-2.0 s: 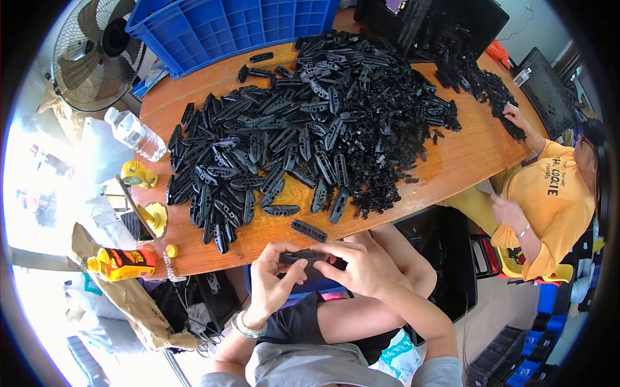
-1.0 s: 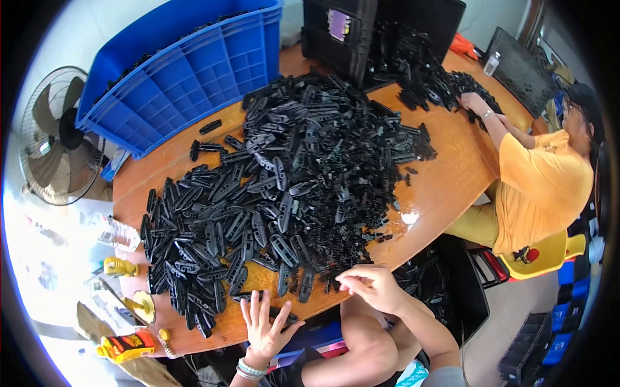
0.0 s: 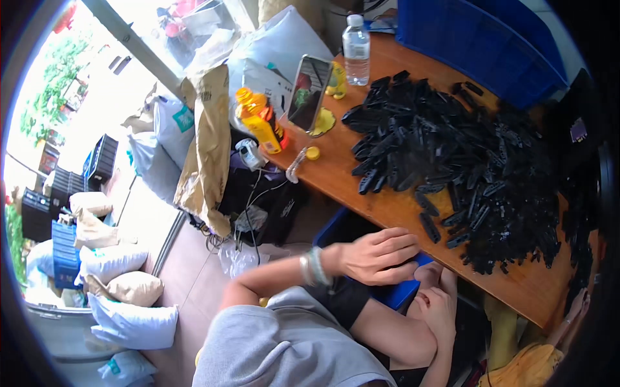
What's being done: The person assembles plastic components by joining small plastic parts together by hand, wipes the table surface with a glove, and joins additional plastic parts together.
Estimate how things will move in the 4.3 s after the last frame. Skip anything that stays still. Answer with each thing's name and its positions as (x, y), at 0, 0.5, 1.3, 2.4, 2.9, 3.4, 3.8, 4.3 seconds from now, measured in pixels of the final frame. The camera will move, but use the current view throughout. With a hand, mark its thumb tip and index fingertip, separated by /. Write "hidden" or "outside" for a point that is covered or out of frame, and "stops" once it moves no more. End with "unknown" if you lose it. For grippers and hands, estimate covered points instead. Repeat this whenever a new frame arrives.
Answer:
grey-green work glove with yellow cuff: hidden hidden (236, 213) (446, 213) (442, 191) (462, 162) (446, 169) (462, 129)
left hand: (404, 270)/(414, 263) (236, 212)/(238, 215) (216, 208)/(222, 201) (414, 157)/(412, 143) (466, 160)/(477, 142) (443, 119)/(440, 106) (435, 105)/(433, 98) (437, 103)/(437, 96)
right hand: (419, 299)/(421, 295) (423, 308)/(426, 308) (350, 276)/(359, 260) (425, 173)/(447, 166) (413, 179)/(421, 161) (441, 141)/(457, 136) (417, 164)/(424, 151) (449, 123)/(452, 115)

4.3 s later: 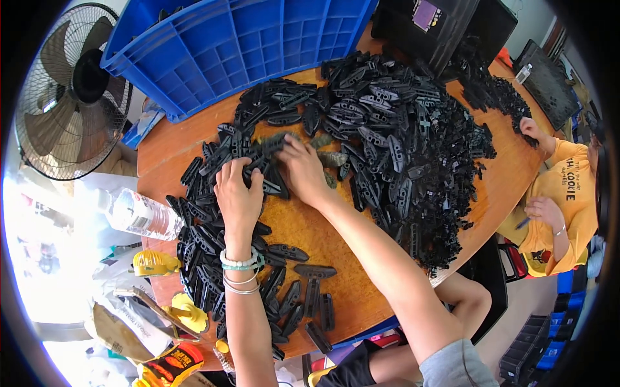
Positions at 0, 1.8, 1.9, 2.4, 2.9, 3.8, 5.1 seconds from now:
grey-green work glove with yellow cuff: (302, 155) (305, 176) (305, 171) (320, 177) (322, 181) (308, 162) (373, 289)
left hand: (254, 171)/(247, 161) (278, 176)/(256, 155) (316, 209)/(281, 168) (287, 209)/(280, 179) (320, 278)/(305, 244) (312, 290)/(298, 269) (324, 284)/(323, 263)
right hand: (285, 165)/(279, 153) (308, 168)/(289, 167) (320, 173)/(303, 166) (303, 195)/(308, 163) (306, 200)/(303, 182) (287, 188)/(295, 164) (380, 308)/(363, 301)

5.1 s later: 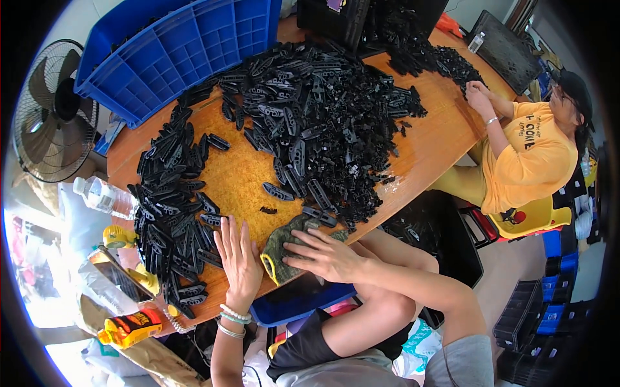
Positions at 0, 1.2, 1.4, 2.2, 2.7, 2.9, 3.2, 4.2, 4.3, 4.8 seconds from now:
grey-green work glove with yellow cuff: (295, 247) (256, 165) (254, 194) (248, 169) (267, 161) (275, 162) (271, 158) (425, 158) stops
left hand: (249, 244)/(242, 222) (273, 248)/(256, 224) (270, 247)/(251, 225) (271, 244)/(240, 219) (270, 242)/(236, 219) (272, 242)/(239, 219) (269, 240)/(239, 218) (247, 244)/(233, 222) (249, 244)/(234, 223) (251, 246)/(237, 226)
right hand: (308, 266)/(285, 257) (258, 187)/(249, 165) (258, 220)/(243, 198) (249, 189)/(244, 163) (281, 145)/(261, 150) (299, 139)/(276, 138) (296, 130)/(273, 133) (438, 162)/(440, 156) (435, 164)/(436, 160) (428, 163)/(428, 162)

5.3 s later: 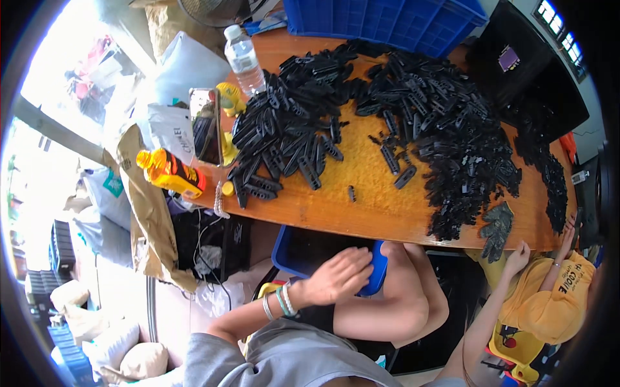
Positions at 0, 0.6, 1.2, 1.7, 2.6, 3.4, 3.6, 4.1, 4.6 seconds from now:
clear plastic bag: (215, 298) (215, 298) (215, 298) (215, 298) (215, 298) (226, 298) (213, 298) (220, 295) (247, 294)
left hand: (365, 280)/(371, 266) (347, 279)/(351, 276) (263, 265)/(265, 264) (215, 313)/(211, 314) (224, 296)/(226, 296) (239, 286)/(242, 288) (224, 296)/(219, 297) (208, 296)/(214, 297) (244, 279)/(249, 279)
right hand: (521, 243)/(520, 241) (387, 265)/(370, 263) (367, 274)/(352, 267) (362, 272)/(354, 269) (357, 283)/(357, 280) (360, 283)/(363, 276) (352, 284)/(357, 277) (346, 298)/(351, 288) (342, 297)/(349, 287)

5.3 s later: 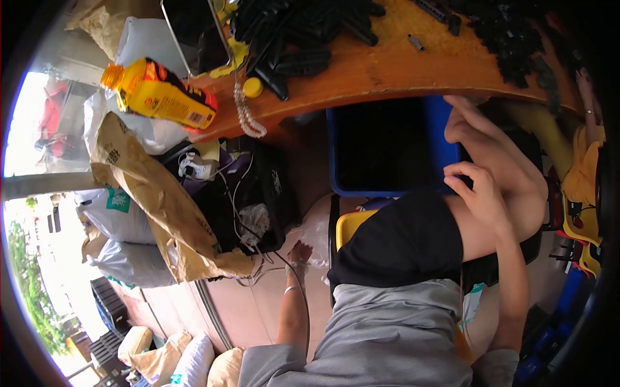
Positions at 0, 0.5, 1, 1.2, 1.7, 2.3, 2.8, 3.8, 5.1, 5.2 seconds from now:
black oblong plastic shell: hidden hidden hidden hidden (246, 215) (369, 54) (457, 102) (461, 113) hidden hidden
small black plastic insert: (416, 43) (416, 43) (416, 43) (416, 43) (416, 43) (449, 77) (489, 89) hidden hidden hidden
left hand: (298, 242)/(301, 242) (308, 267)/(309, 260) (286, 255)/(284, 254) (279, 258)/(279, 257) (270, 197)/(264, 198) (367, 66)/(365, 51) (458, 117)/(450, 97) (464, 132)/(449, 105) (453, 36)/(448, 21) (445, 40)/(441, 29)
right hand: (447, 180)/(447, 170) (445, 207)/(438, 184) (446, 207)/(443, 188) (442, 204)/(439, 189) (423, 90)/(421, 80) (449, 86)/(440, 77) (486, 94)/(485, 93) (477, 116)/(477, 101) (500, 82)/(506, 70) (490, 75)/(495, 64)

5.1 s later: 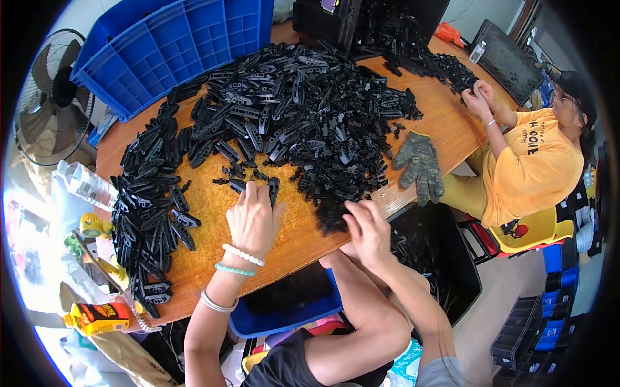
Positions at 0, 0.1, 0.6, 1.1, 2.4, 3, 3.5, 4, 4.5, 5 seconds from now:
black oblong plastic shell: (272, 191) (273, 192) (252, 220) (283, 270) hidden hidden hidden hidden hidden hidden
small black plastic insert: hidden hidden (328, 213) (298, 263) hidden hidden hidden hidden hidden hidden
black oblong plastic shell: (238, 186) (238, 186) (238, 186) (238, 186) (244, 202) (260, 252) (266, 279) (268, 283) (267, 290) hidden
small black plastic insert: hidden hidden hidden hidden (276, 194) (275, 256) hidden hidden hidden hidden
left hand: (276, 201)/(266, 190) (272, 206)/(264, 197) (249, 236)/(239, 227) (285, 284)/(276, 269) (241, 209)/(239, 201) (261, 269)/(255, 251) (279, 287)/(268, 266) (276, 288)/(272, 271) (268, 297)/(270, 285) (192, 231)/(190, 218)
right hand: (346, 217)/(348, 204) (328, 220)/(330, 207) (324, 219)/(330, 209) (304, 274)/(303, 263) (283, 200)/(281, 194) (281, 257)/(285, 253) (283, 272)/(283, 267) (283, 277)/(288, 273) (282, 295)/(279, 277) (259, 254)/(258, 249)

